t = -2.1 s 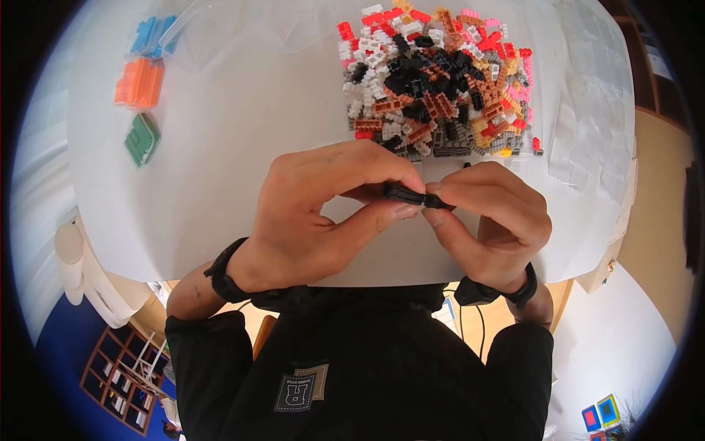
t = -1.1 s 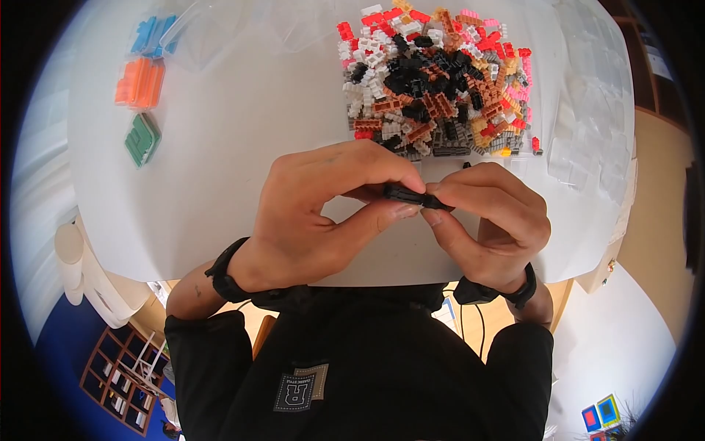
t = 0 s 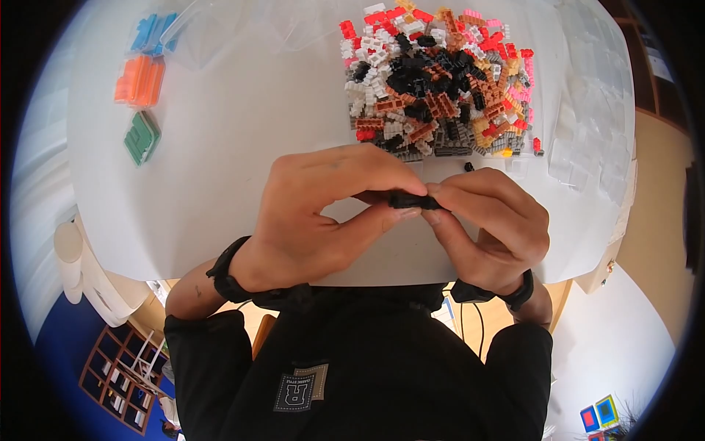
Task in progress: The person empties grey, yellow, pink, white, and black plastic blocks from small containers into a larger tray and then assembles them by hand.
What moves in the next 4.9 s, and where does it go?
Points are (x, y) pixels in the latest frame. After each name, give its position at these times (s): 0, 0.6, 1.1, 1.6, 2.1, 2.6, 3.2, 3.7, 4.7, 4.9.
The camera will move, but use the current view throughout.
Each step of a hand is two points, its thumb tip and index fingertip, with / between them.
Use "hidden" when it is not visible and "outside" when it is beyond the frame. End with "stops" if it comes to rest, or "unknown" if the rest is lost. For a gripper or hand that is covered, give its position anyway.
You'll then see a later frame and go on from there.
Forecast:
long black block stack: (405, 200) (406, 199) (404, 188) (399, 193) (378, 163) (395, 53) (421, 164) (420, 169) (424, 170) (421, 162)
short black block stack: (432, 203) (432, 200) (441, 198) (435, 199) (446, 175) (520, 115) (468, 180) (454, 175) (447, 172) (438, 177)
left hand: (394, 208)/(414, 184) (395, 210)/(414, 184) (395, 208)/(411, 183) (398, 208)/(409, 180) (387, 187)/(397, 159) (410, 75)/(420, 45) (413, 181)/(445, 143) (410, 174)/(439, 156) (415, 188)/(433, 143) (415, 187)/(423, 149)
right hand: (431, 208)/(438, 189) (431, 205)/(437, 187) (433, 203)/(437, 183) (428, 201)/(433, 184) (438, 184)/(445, 162) (509, 130)/(526, 110) (456, 189)/(466, 166) (453, 180)/(466, 160) (449, 176)/(453, 155) (443, 181)/(446, 161)

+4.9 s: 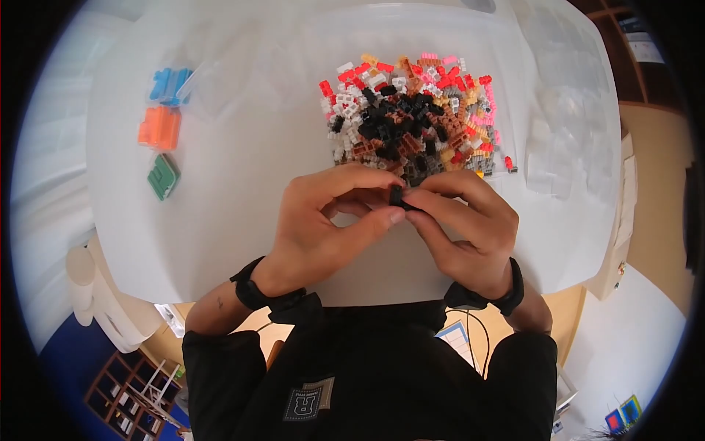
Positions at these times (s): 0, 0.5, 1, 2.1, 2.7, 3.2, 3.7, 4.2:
long black block stack: (395, 195) (379, 188) (391, 205) (400, 212) (401, 215) stops
short black block stack: (411, 206) (467, 171) (456, 222) (467, 229) (468, 236) hidden hidden hidden
small black block: hidden (397, 195) (410, 207) (419, 211) stops
left hand: (392, 216)/(396, 184) (381, 208)/(388, 184) (393, 218)/(396, 198) (391, 226)/(397, 200) (390, 225)/(400, 200) (394, 230)/(402, 202) stops
right hand: (418, 209)/(414, 192) (480, 170)/(450, 157) (412, 215)/(420, 196) (421, 221)/(419, 195) (423, 222)/(423, 199) stops

